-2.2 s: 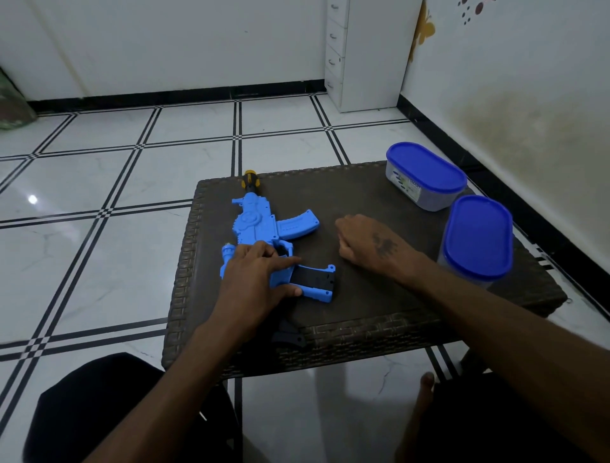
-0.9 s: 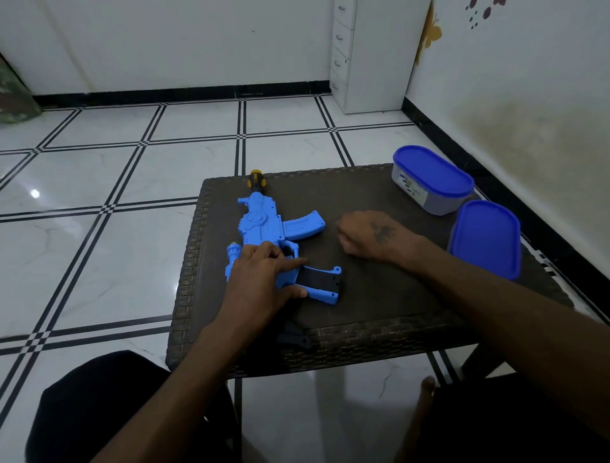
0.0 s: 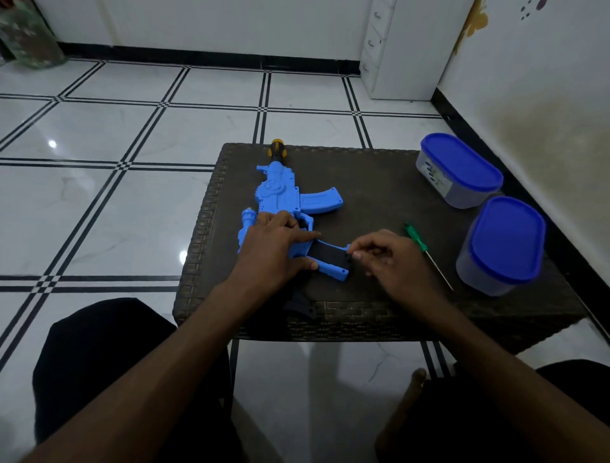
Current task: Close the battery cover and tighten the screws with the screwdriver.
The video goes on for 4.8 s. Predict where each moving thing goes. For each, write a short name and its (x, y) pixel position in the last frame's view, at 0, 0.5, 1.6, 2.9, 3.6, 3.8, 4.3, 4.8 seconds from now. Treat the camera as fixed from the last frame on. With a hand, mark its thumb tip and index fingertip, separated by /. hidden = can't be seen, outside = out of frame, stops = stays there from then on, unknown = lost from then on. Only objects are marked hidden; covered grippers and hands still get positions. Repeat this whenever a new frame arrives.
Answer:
green-handled screwdriver: (422, 247) (422, 247) (422, 247) (407, 187) (389, 213) (389, 213) (381, 216) (379, 214)
left hand: (319, 261)/(318, 225) (320, 261)/(319, 224) (319, 260)/(320, 224) (333, 249)/(324, 224) (339, 245)/(326, 234) stops
right hand: (356, 253)/(348, 250) (354, 259)/(348, 255) (355, 260)/(346, 253) (393, 191)/(388, 184) (383, 194)/(390, 178) (380, 196)/(386, 178) (381, 198)/(358, 179) (375, 194)/(356, 183)

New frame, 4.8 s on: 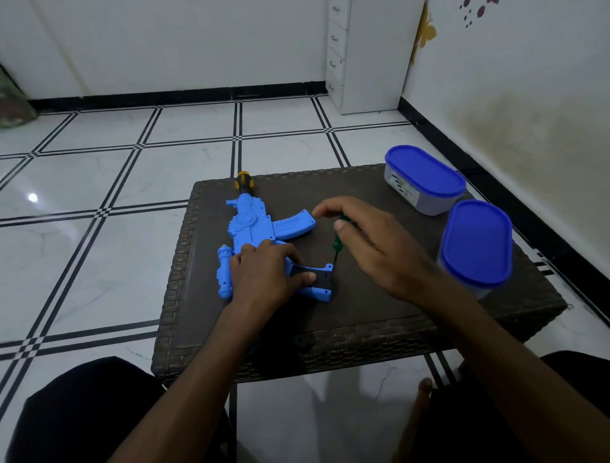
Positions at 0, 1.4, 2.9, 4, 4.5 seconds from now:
green-handled screwdriver: (337, 244) (344, 230) (339, 244) (341, 242) (338, 232)
right hand: (336, 221)/(317, 212) (329, 232)/(327, 207) (343, 233)/(318, 209) (344, 224)/(323, 200) (319, 235)/(317, 211)

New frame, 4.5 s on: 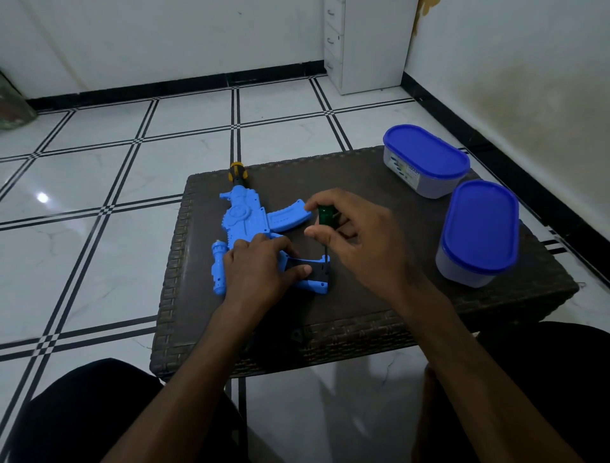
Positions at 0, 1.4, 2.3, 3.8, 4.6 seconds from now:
green-handled screwdriver: (327, 224) (333, 228) (330, 227) (333, 235) (341, 230)
left hand: (310, 263)/(295, 253) (310, 263)/(296, 253) (310, 264)/(295, 254) (324, 295)/(297, 267) (315, 290)/(300, 260)
right hand: (309, 228)/(306, 202) (315, 226)/(306, 202) (310, 235)/(313, 222) (320, 222)/(321, 191) (332, 216)/(334, 199)

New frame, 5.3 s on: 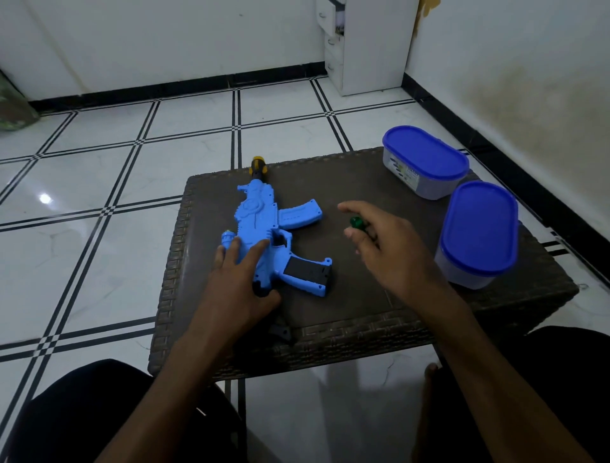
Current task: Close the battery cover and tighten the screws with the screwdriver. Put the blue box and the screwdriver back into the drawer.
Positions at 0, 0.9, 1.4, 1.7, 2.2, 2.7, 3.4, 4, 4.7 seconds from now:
blue toy gun: (259, 235) (302, 225) (300, 225) (300, 224) (301, 225) (294, 227) (294, 219) stops
green-handled screwdriver: (359, 225) (357, 282) (354, 280) (354, 280) (355, 279) (348, 280) (349, 233) (333, 243) (337, 290)
blue-lidded plastic box: (478, 233) (478, 233) (478, 233) (478, 233) (478, 233) (478, 233) (478, 233) (475, 239) (452, 232)
left hand: (277, 292)/(264, 236) (331, 298)/(303, 229) (338, 300)/(304, 236) (337, 301)/(304, 237) (330, 311)/(304, 237) (325, 312)/(296, 238) (340, 249)/(327, 221) (343, 250)/(351, 234) (352, 211)/(365, 202)
right hand: (347, 227)/(339, 201) (338, 295)/(322, 264) (337, 292)/(315, 266) (334, 293)/(317, 271) (340, 291)/(318, 260) (332, 291)/(311, 258) (347, 214)/(357, 192) (445, 207)/(485, 183) (455, 214)/(457, 231)

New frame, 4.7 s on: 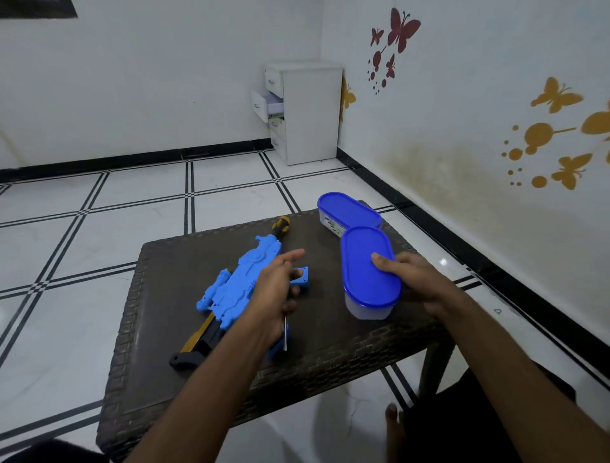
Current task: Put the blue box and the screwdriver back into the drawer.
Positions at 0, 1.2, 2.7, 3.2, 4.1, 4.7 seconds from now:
green-handled screwdriver: (286, 329) (206, 229) outside outside outside (146, 6)
blue-lidded plastic box: (370, 271) (258, 203) outside outside outside (170, 10)
blue-lidded plastic box with label: (347, 213) (332, 221) outside outside (132, 8) (202, 29)
left hand: (292, 261)/(302, 253) (255, 180)/(260, 207) outside outside outside outside/(173, 15)
right hand: (370, 257)/(376, 270) (326, 213)/(346, 214) outside outside outside/(144, 1) (200, 17)/(211, 25)

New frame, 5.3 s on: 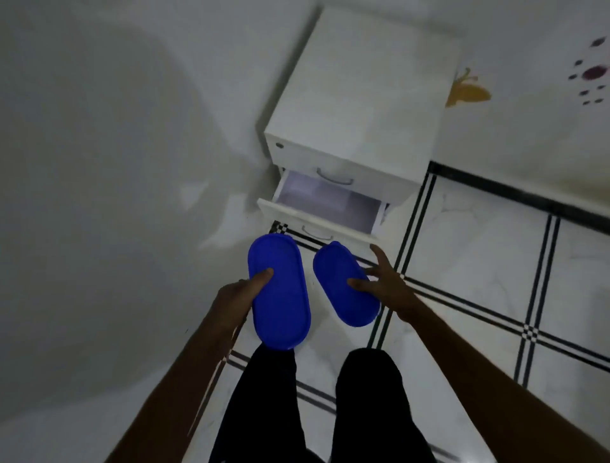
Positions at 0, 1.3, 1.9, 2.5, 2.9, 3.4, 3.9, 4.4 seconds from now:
green-handled screwdriver: hidden (259, 241) (278, 228) (287, 214) (291, 206) (296, 197) (299, 193) hidden
blue-lidded plastic box: (279, 291) (282, 223) (305, 200) (315, 200) stops
blue-lidded plastic box with label: (346, 284) (312, 267) (336, 216) (340, 215) (336, 204) stops
white drawer with metal handle: (326, 207) (320, 221) (322, 224) (322, 224) (322, 224) (322, 224) (321, 214) (329, 194)
left hand: (271, 263)/(271, 283) (284, 236)/(278, 247) (312, 205)/(301, 215) (313, 204)/(303, 215) (312, 201)/(306, 214) (299, 206)/(298, 201) (285, 217)/(292, 214) (309, 200)/(311, 195)
right hand: (346, 282)/(369, 245) (318, 282)/(341, 257) (350, 223)/(359, 220) (353, 233)/(363, 216) (337, 241)/(338, 229) (307, 271)/(314, 275) (312, 256)/(318, 252) (331, 222)/(351, 214)

